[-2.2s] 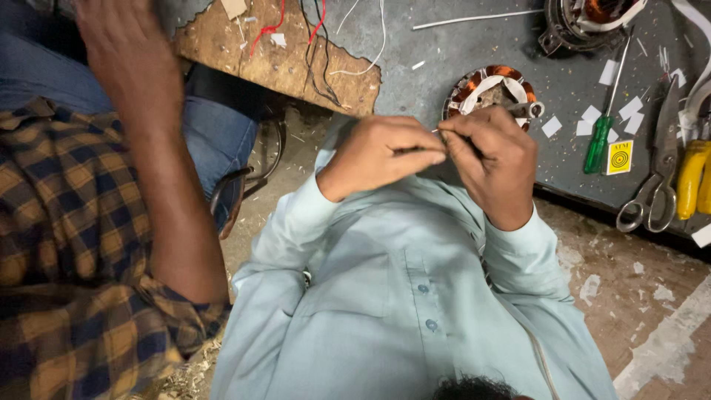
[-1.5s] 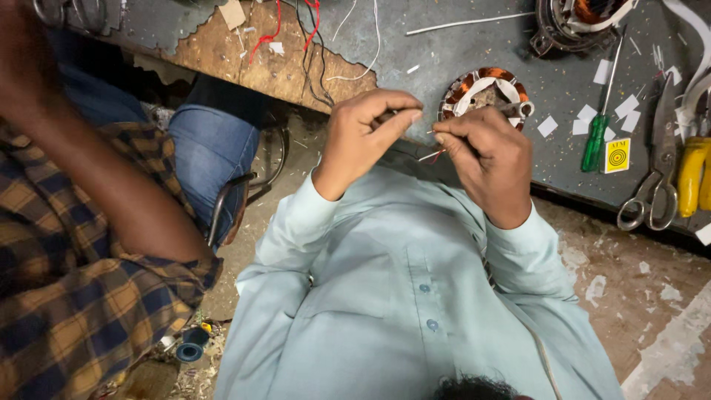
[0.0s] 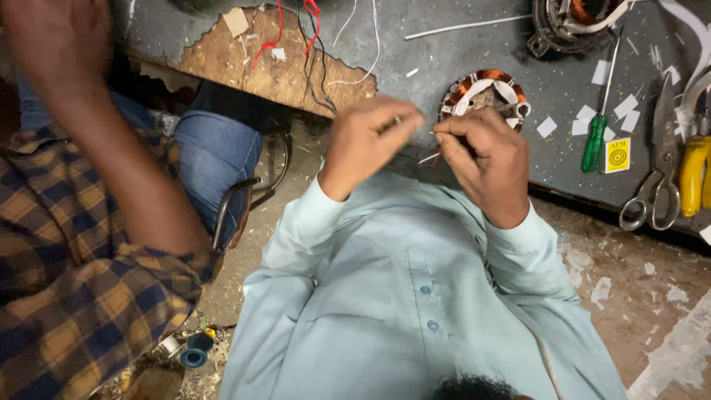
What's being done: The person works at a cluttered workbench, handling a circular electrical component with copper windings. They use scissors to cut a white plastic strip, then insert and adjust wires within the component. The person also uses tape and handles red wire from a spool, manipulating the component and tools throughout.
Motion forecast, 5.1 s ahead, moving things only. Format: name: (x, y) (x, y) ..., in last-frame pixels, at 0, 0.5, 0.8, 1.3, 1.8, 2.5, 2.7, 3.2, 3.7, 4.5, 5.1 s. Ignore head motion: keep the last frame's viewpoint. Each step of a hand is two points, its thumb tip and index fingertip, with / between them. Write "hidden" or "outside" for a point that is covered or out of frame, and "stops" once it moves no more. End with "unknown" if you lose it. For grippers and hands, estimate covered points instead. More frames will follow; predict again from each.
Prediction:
large metal scissors: (660, 162) (660, 162) (660, 162) (660, 162) (660, 162) (660, 162) (660, 162) (660, 162) (696, 188) (437, 207) (434, 200)
left hand: (414, 123)/(412, 116) (420, 129)/(421, 121) (431, 159)/(433, 149) (421, 129)/(423, 127) (422, 125)/(424, 121) (422, 133)/(422, 132) (426, 142)/(425, 138) (427, 153)/(450, 131) (432, 143)/(436, 134) (420, 128)/(418, 115) (419, 132)/(417, 124)
right hand: (440, 136)/(443, 126) (441, 135)/(443, 125) (440, 135)/(443, 127) (443, 133)/(446, 127) (442, 136)/(445, 128) (440, 135)/(442, 127) (440, 136)/(443, 128) (453, 134)/(456, 122) (659, 240)/(678, 220) (432, 250)/(435, 241) (420, 231)/(427, 232)

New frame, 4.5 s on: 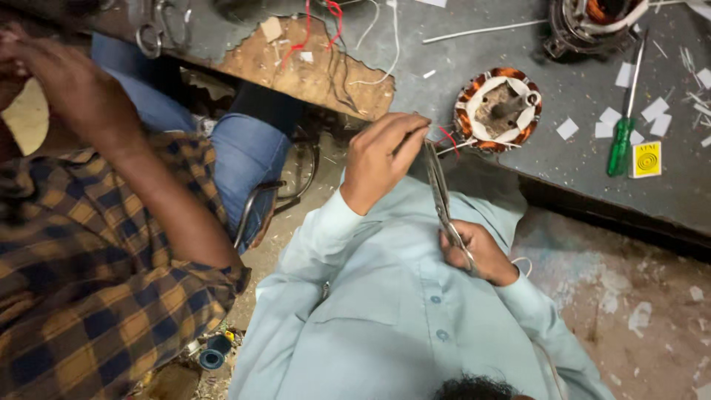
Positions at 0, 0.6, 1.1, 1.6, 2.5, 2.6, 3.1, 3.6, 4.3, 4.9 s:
large metal scissors: (443, 211) (439, 204) (536, 213) (590, 200) (665, 182) stops
left hand: (423, 134)/(420, 122) (422, 138)/(419, 130) (427, 144)/(422, 116) (440, 149)/(439, 133) (434, 163)/(433, 153) (436, 163)/(433, 154) (441, 162)/(436, 158) (431, 158)/(440, 172) (425, 163)/(428, 160) (436, 151)/(441, 139)
right hand: (444, 257)/(447, 249) (431, 239)/(438, 240) (493, 255)/(498, 233) unknown

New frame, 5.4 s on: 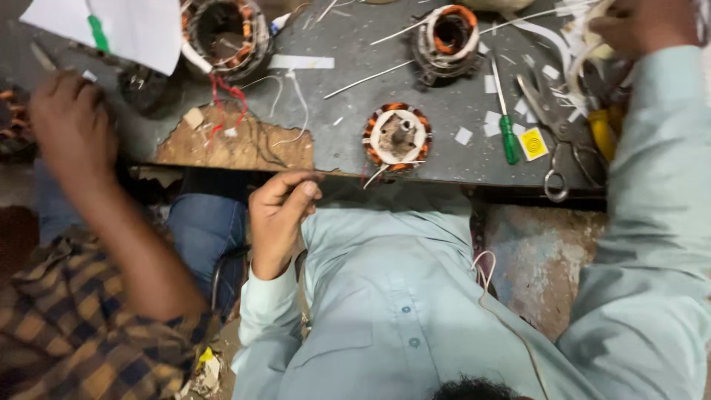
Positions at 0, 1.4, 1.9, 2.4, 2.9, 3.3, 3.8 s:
roll of masking tape: hidden (664, 24) (520, 143) (521, 150) (513, 151) (516, 152) (512, 141)
left hand: (313, 185)/(318, 177) (336, 206)/(340, 197) (491, 202)/(493, 156) (472, 206)/(494, 186) (462, 188)/(482, 176) (466, 187)/(471, 175) (459, 192)/(459, 181)
right hand: (592, 23)/(599, 15) outside (573, 199)/(544, 117) (481, 189)/(494, 167) (465, 186)/(490, 153) (462, 188)/(490, 155) (469, 182)/(499, 141)

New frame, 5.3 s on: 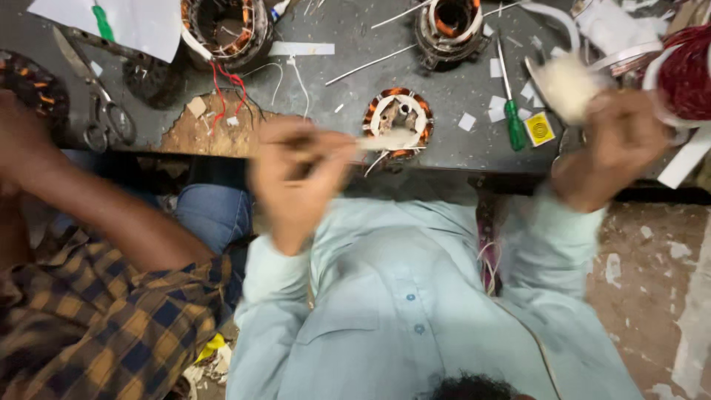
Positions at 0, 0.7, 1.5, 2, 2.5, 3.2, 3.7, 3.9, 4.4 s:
small round stator with copper windings and shaft: (398, 122) (398, 122) (380, 129) stops
roll of masking tape: (571, 89) (528, 111) stops
torn piece of masking tape: (386, 141) (348, 140) hidden hidden hidden hidden hidden hidden (391, 159)
left hand: (353, 150)/(317, 121) (336, 168)/(325, 155) (386, 176)/(380, 149) (382, 177)/(378, 154) (378, 175)/(372, 161) (375, 175)/(369, 161) (374, 174)/(368, 161) (375, 173)/(369, 161) (370, 174)/(357, 151)
right hand: (585, 97)/(585, 98) (416, 158)/(419, 150) (413, 161)/(415, 152) (411, 161)/(410, 155) (410, 156)/(413, 153) (403, 162)/(398, 150) (394, 164)/(389, 152) (391, 165)/(387, 154) (415, 160)/(412, 142)

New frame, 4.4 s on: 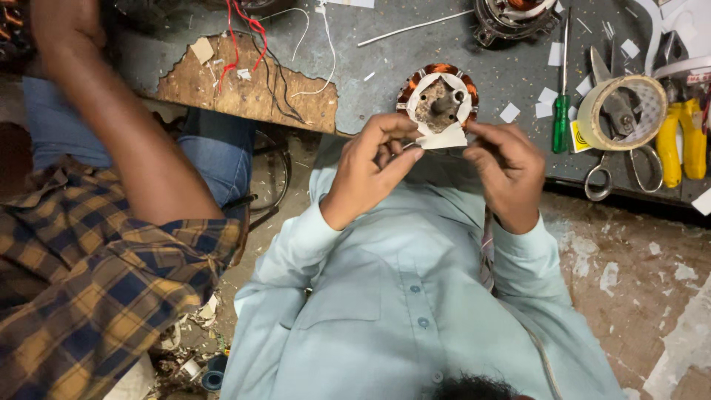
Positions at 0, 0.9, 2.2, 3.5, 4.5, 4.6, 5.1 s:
small round stator with copper windings and shaft: (439, 102) (441, 114) (444, 132) (471, 116) stops
torn piece of masking tape: (442, 138) (438, 144) (439, 158) (471, 147) stops
left hand: (417, 154)/(409, 124) (413, 150)/(432, 127) (422, 153)/(437, 133) outside (488, 10)/(507, 1) (500, 179)/(519, 175) (441, 239)/(459, 225)
right hand: (471, 148)/(475, 125) (455, 148)/(454, 135) (442, 183)/(449, 157) (578, 210)/(584, 193) (583, 181)/(608, 166) (538, 196)/(581, 171) (470, 231)/(476, 224)

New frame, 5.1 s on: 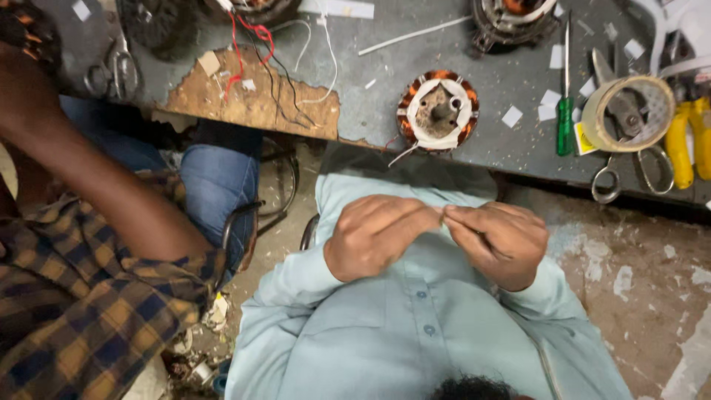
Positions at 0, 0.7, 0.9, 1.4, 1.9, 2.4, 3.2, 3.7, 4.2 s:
roll of masking tape: (628, 113) (628, 113) (628, 113) (628, 113) (628, 113) (628, 113) (628, 113) (700, 87) outside
long white plastic sleeve strip: hidden hidden hidden hidden hidden hidden (622, 100) (605, 71) (584, 91)
thin copper wire piece: (441, 213) (485, 348) (550, 312) stops
left hand: (420, 231)/(434, 216) (367, 141)/(363, 128) (356, 134)/(354, 123) (400, 154)/(402, 144) (437, 174)/(440, 163) (423, 179)/(424, 170) (504, 201)/(531, 191) (505, 196)/(532, 185) (486, 200)/(508, 197)
right hand: (453, 222)/(457, 215) (473, 307)/(475, 302) (461, 245)/(462, 243) (663, 194)/(688, 179) outside outside (707, 62)/(690, 22) (702, 133)/(700, 121) (698, 134)/(707, 130)

